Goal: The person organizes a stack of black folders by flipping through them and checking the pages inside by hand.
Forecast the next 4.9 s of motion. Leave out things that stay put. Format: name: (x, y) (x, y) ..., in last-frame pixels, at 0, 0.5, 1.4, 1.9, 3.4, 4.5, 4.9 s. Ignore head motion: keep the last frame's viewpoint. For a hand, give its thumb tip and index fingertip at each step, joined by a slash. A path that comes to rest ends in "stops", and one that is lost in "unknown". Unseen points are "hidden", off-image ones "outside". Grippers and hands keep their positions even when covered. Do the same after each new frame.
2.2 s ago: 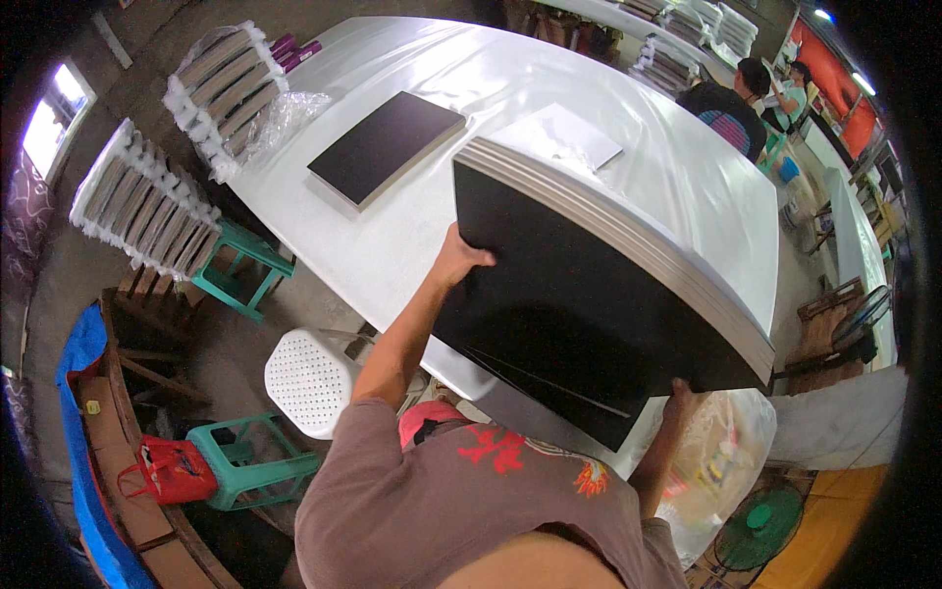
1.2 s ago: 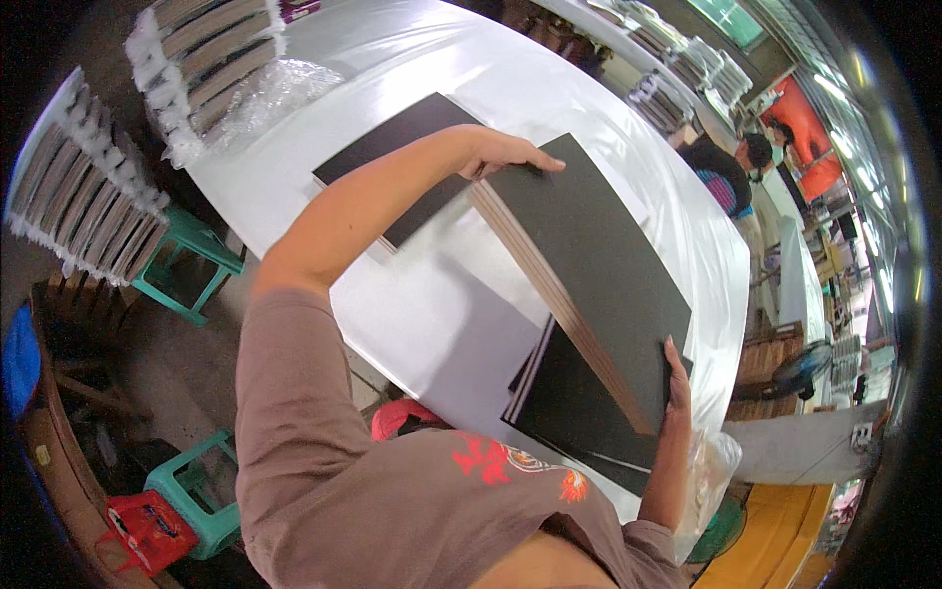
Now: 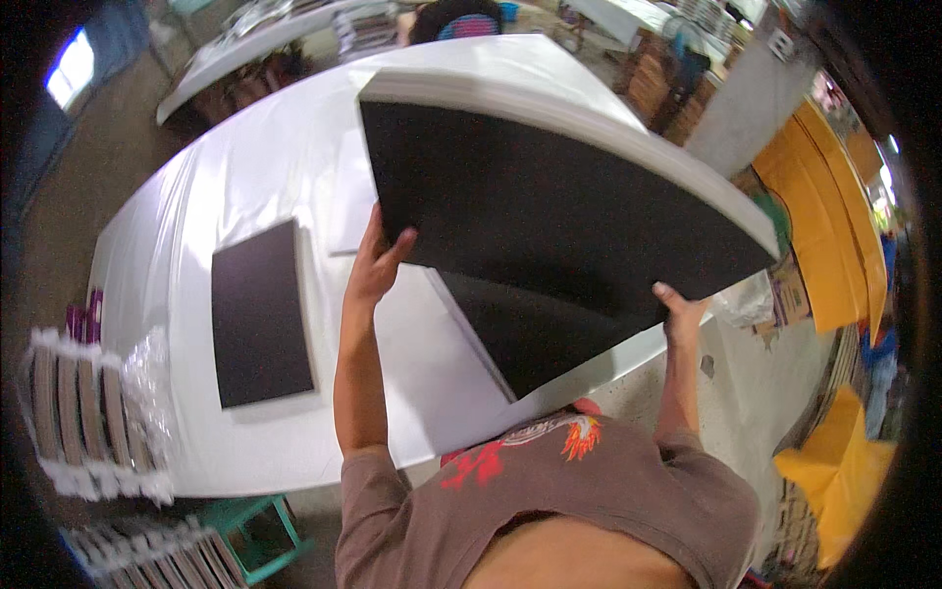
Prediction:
thick stack of black folders: (548, 199) (612, 254) (664, 238) (666, 236) (661, 234) stops
left hand: (409, 234)/(386, 197) (670, 306)/(663, 217) (684, 318)/(685, 266) (692, 321)/(690, 270) (676, 326)/(690, 271) (682, 320)/(684, 273) (680, 321)/(679, 275)
right hand: (649, 286)/(683, 256) (632, 345)/(651, 298) (739, 274)/(713, 254) (744, 293)/(709, 233) (741, 285)/(716, 226) (745, 278)/(715, 236) (740, 307)/(715, 229)

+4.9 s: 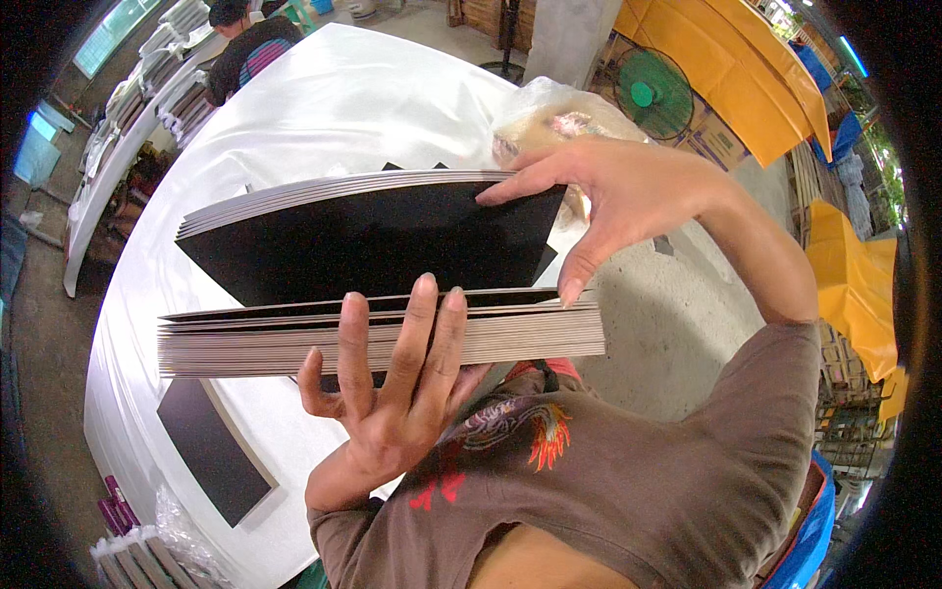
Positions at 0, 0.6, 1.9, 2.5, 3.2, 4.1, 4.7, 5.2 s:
right hand: (567, 303)/(500, 191) (544, 248)/(503, 200) (553, 215)/(510, 218) (540, 233)/(490, 221) (552, 243)/(500, 226) (545, 250)/(498, 216) (590, 231)/(532, 239) (545, 246)/(502, 219)

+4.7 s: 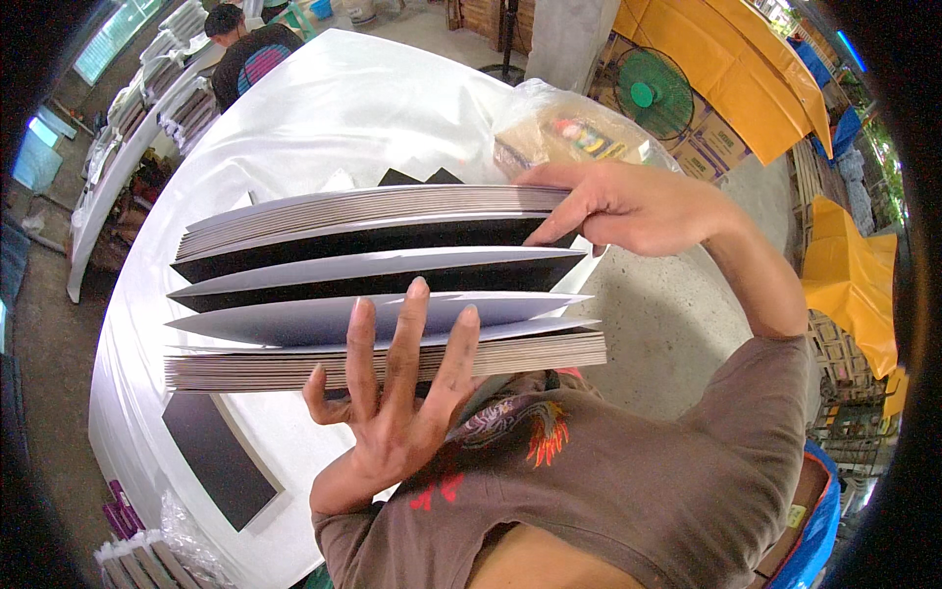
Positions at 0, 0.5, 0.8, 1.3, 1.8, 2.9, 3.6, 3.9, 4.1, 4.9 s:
left hand: (477, 364)/(463, 314) (482, 370)/(461, 318) (488, 367)/(462, 312) (490, 371)/(465, 317) (485, 361)/(441, 306) (485, 372)/(453, 319) (481, 369)/(463, 319) (483, 376)/(462, 328) (483, 378)/(464, 328) (481, 387)/(468, 341)
right hand: (588, 236)/(531, 245) (544, 252)/(501, 226) (583, 330)/(505, 225) (568, 266)/(517, 247) (583, 293)/(511, 225) (597, 347)/(515, 224) stops

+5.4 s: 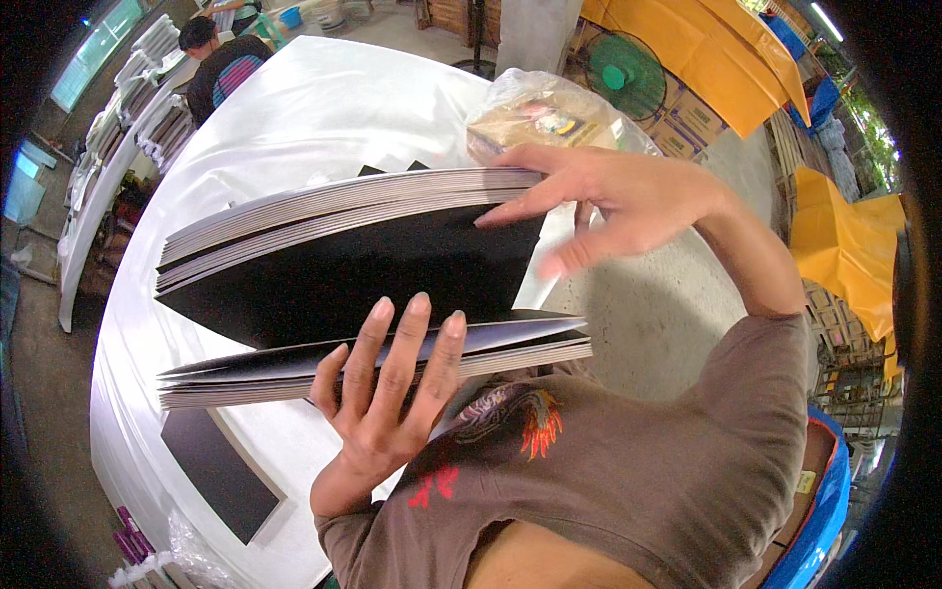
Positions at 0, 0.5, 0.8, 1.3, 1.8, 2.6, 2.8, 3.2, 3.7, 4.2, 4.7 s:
thick stack of black folders: (365, 271) (368, 279) (372, 273) (379, 267) (380, 266) (383, 260) (382, 262) (382, 263) (377, 267) (376, 273) (355, 290)
left hand: (468, 367)/(449, 322) (469, 362)/(448, 319) (459, 357)/(455, 320) (448, 352)/(460, 319) (453, 359)/(468, 342) (458, 349)/(472, 328) (460, 349)/(468, 325) (457, 350)/(467, 324) (453, 352)/(464, 329) (456, 347)/(468, 323) (456, 356)/(447, 326)
right hand: (562, 286)/(496, 224) (566, 273)/(498, 244) (582, 331)/(494, 233) (577, 295)/(505, 242) (592, 342)/(486, 209) (572, 275)/(504, 240) (583, 319)/(507, 226) (580, 299)/(508, 245) (590, 346)/(498, 227) (597, 344)/(504, 240) (559, 305)/(475, 217)

